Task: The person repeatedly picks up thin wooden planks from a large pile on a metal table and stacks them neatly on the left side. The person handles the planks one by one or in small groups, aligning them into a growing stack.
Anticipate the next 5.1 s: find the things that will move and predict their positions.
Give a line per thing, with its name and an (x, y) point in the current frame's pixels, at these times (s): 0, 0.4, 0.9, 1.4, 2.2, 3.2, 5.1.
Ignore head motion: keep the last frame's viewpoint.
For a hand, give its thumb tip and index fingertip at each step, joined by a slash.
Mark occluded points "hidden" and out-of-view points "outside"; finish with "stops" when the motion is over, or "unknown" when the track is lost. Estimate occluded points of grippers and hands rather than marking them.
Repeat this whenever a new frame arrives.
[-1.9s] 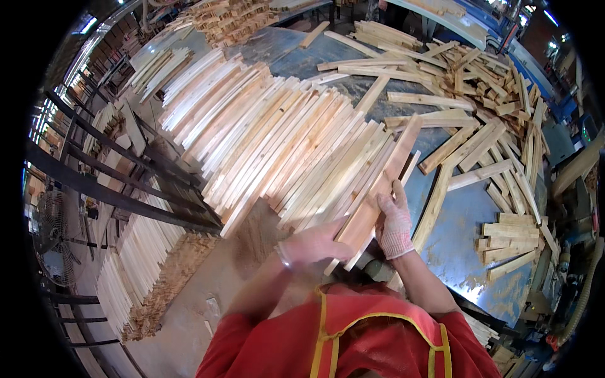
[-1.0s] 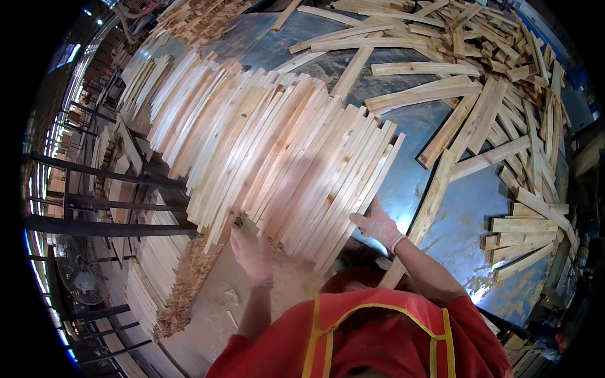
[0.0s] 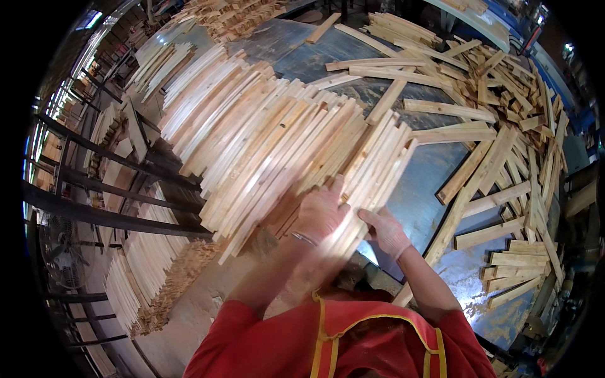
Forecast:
bundle of pale planks: (364, 189) (329, 176) (343, 168) (343, 152) (315, 129) (317, 155) (317, 155)
tan wooden plank: (465, 172) (465, 172) (465, 172) (465, 172) (465, 172) (377, 189) (343, 172)
left hand: (347, 208)/(336, 187) (348, 238)/(343, 210) (335, 219)/(337, 205) (338, 221)/(344, 207) (281, 186)/(288, 176) (327, 240)/(328, 212) (316, 220)/(312, 191)
right hand: (359, 212)/(363, 205) (355, 208)/(361, 199) (361, 212)/(369, 202) (355, 213)/(365, 215) (311, 175)/(326, 185) (364, 207)/(374, 203) (394, 189)/(392, 188)

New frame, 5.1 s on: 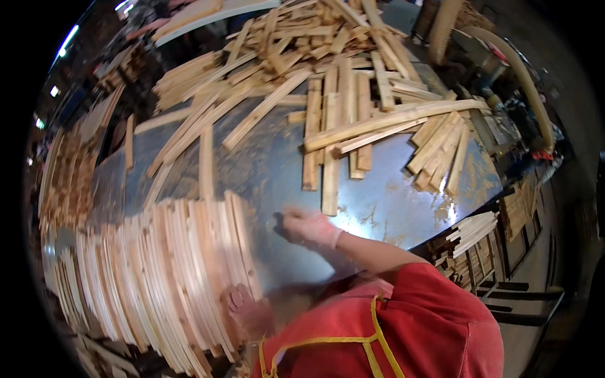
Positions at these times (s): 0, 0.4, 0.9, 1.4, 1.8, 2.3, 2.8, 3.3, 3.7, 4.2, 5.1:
long yellowish plank: (392, 119) (402, 113) (374, 193) (354, 222) (311, 215) (249, 223) (253, 228) stops
thin pinkish plank: (380, 136) (395, 127) (296, 200) (261, 224) (256, 251) hidden hidden hidden hidden hidden hidden
long pale plank: hidden hidden hidden (449, 99) (449, 99) (387, 77) (377, 107) (374, 113) (374, 120) (325, 190) hidden
reddish wooden plank: (312, 132) (312, 132) (312, 132) (312, 132) (312, 132) (312, 132) (312, 132) (313, 115) (331, 122) (297, 216) hidden
pale wooden plank: (330, 156) (330, 156) (330, 156) (330, 156) (330, 156) (330, 156) (329, 139) (337, 110) (343, 118) (309, 216) hidden
pinkish wooden plank: hidden hidden hidden (353, 103) (353, 103) (353, 103) (353, 103) (353, 103) (355, 98) (316, 199) hidden
brown wooden plank: hidden hidden (369, 143) (369, 143) (369, 143) (369, 143) (369, 143) (369, 143) (371, 155) (330, 249) hidden
pale wooden plank: hidden hidden (389, 81) (389, 81) (389, 81) (389, 81) (389, 81) (389, 81) (389, 81) (389, 81) (335, 119)
long yellowish plank: hidden hidden hidden hidden hidden hidden hidden hidden hidden (433, 125) (381, 144)
left hand: (265, 298)/(240, 284) (304, 233)/(288, 204) (322, 239)/(310, 231) (264, 252)/(262, 254) (298, 262)/(274, 243) (261, 256)/(237, 241) (330, 202)/(311, 181) (320, 159)/(304, 148) (348, 155)/(326, 145) (310, 281)/(301, 258) (336, 169)/(320, 151)
right hand: (286, 227)/(285, 223) (359, 152)/(348, 131) (366, 213)/(356, 208) (312, 196)/(316, 196) (302, 176)/(304, 180) (388, 104)/(389, 89) (369, 144)/(374, 137) (361, 145)/(355, 143) (360, 151)/(359, 144) (315, 238)/(326, 206) (375, 154)/(390, 147)

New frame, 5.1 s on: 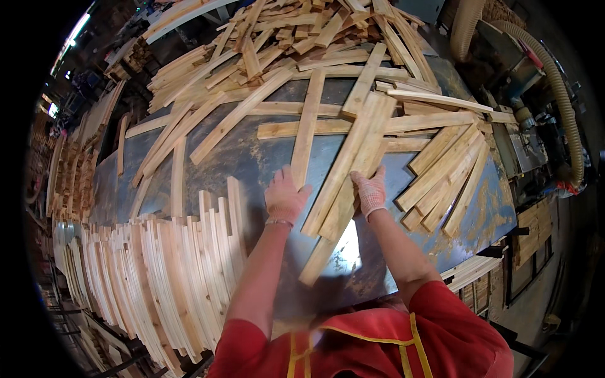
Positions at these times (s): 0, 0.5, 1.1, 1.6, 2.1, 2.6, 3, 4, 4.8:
pale wooden plank: (306, 130) (297, 185) (284, 262) (242, 256) hidden hidden hidden hidden hidden
pale wooden plank: (342, 165) (310, 202) (297, 260) (260, 263) hidden hidden hidden hidden hidden
long yellowish plank: (359, 165) (334, 194) (307, 241) (265, 249) (257, 248) hidden hidden hidden hidden
brown wooden plank: (345, 213) (321, 243) (319, 282) (290, 256) (277, 255) (283, 270) hidden hidden hidden
tan wooden plank: (437, 149) (437, 149) (437, 149) (437, 149) (383, 186) (300, 245) (292, 254) (288, 263) (283, 269)
long tan plank: hidden hidden hidden hidden hidden hidden hidden (204, 303) (154, 316)
left hand: (302, 192)/(286, 171) (297, 254)/(300, 236) (315, 326)/(298, 304) (293, 325)/(271, 309) (292, 311)/(283, 295) (253, 337)/(241, 337) (230, 347)/(238, 347) (227, 348)/(235, 346) (164, 328)/(162, 326)
right hand: (354, 174)/(377, 163) (325, 223)/(324, 201) (314, 269)/(315, 246) (277, 302)/(286, 283) (386, 193)/(369, 172) (289, 248)/(299, 242) (275, 266)/(279, 243) (268, 287)/(277, 275) (274, 263)/(282, 230)

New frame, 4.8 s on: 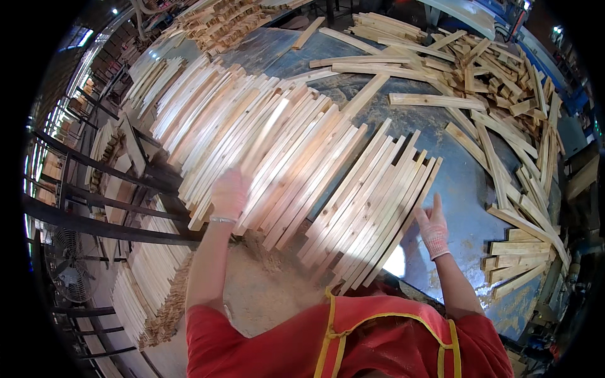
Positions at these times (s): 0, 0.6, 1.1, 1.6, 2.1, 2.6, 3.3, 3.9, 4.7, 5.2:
long tan plank: (248, 161) (235, 176) stops
pinkish wooden plank: hidden (515, 200) (491, 226) (468, 248) (415, 222) hidden hidden hidden hidden hidden
tan wooden plank: hidden hidden (504, 232) (504, 232) (504, 234) (476, 229) (407, 227) hidden hidden hidden
pale wooden plank: (516, 151) (516, 151) (516, 151) (516, 151) (516, 151) (516, 164) (477, 227) hidden hidden hidden
yellowish wooden plank: hidden hidden hidden hidden hidden hidden (517, 246) (518, 247) (455, 232) (410, 235)
left hand: (245, 179)/(242, 175) (379, 240)/(384, 216) (370, 238)/(368, 220) (392, 253)/(396, 230) (407, 258)/(414, 238) (442, 200)/(440, 173) (372, 286)/(377, 259) (410, 264)/(417, 236) (415, 283)/(409, 264) (330, 273)/(320, 267)
right hand: (410, 211)/(428, 196) (482, 171)/(493, 162) (431, 259)/(429, 240) (441, 266)/(440, 260) (494, 236)/(497, 223) (495, 240)/(496, 227) (420, 217)/(417, 223) (497, 252)/(496, 245) (498, 215)/(498, 208) (411, 236)/(410, 233)

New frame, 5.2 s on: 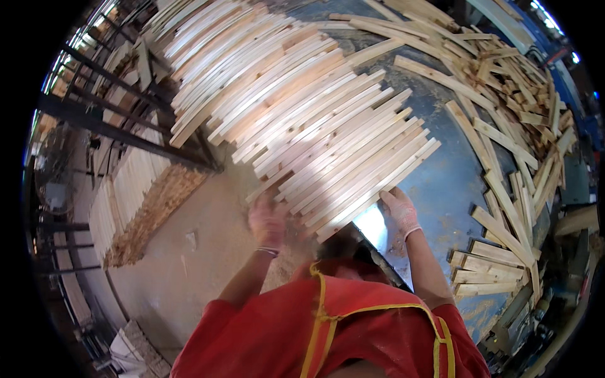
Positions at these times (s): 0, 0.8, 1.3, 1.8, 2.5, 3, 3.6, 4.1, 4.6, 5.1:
bundle of pale planks: (354, 175) (390, 186) (482, 137) (389, 199) (376, 194) (350, 135) (314, 136) (318, 133) (312, 123) (331, 122)
reddish wooden plank: hidden hidden hidden hidden hidden hidden hidden (271, 95) (253, 75) hidden
left hand: (289, 208)/(281, 199) (385, 181)/(365, 166) (452, 148)/(446, 104) (383, 157)/(390, 156) (366, 181)/(353, 168) (328, 115)/(326, 96) (225, 171)/(230, 175) (203, 102)/(233, 117) (223, 109)/(230, 86) (278, 137)/(280, 107)
right hand: (382, 192)/(383, 192) (411, 190)/(427, 183) (503, 175)/(517, 160) (439, 231)/(441, 209) (389, 202)/(392, 204) (353, 147)/(358, 148) (369, 143)/(379, 141) (329, 132)/(345, 128) (314, 120)/(325, 122) (455, 158)/(463, 141)

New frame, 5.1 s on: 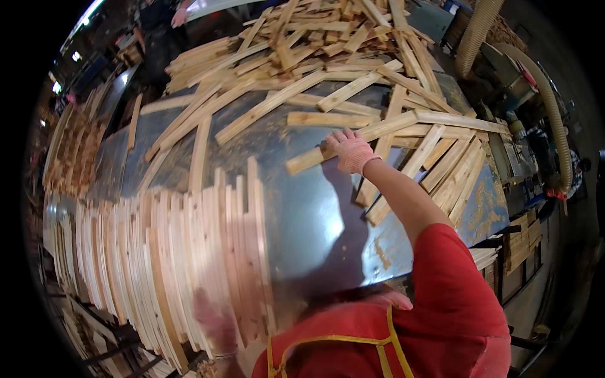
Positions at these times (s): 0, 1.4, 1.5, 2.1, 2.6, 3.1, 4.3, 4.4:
long yellowish plank: (354, 140) (269, 252) (274, 253) (268, 253) hidden hidden hidden hidden
tan wooden plank: (381, 146) (381, 146) (381, 146) (356, 209) (282, 234) (272, 246) hidden hidden
pale wooden plank: (406, 175) (406, 175) (406, 175) (406, 175) (382, 204) (329, 238) hidden hidden
knotty wooden plank: hidden hidden hidden (450, 163) (450, 163) (450, 163) (323, 199) (330, 204)
left hand: (225, 306)/(201, 291) (287, 294)/(260, 282) (294, 292)/(275, 278) (353, 250)/(331, 228) (288, 273)/(270, 258) (331, 268)/(310, 258) (336, 248)/(315, 237) (331, 243)/(314, 236)
right hand: (339, 157)/(330, 137) (291, 271)/(281, 260) (334, 217)/(323, 208) (388, 160)/(385, 149) (396, 190)/(388, 184) (337, 220)/(325, 212) (341, 267)/(337, 245) (332, 284)/(322, 259)

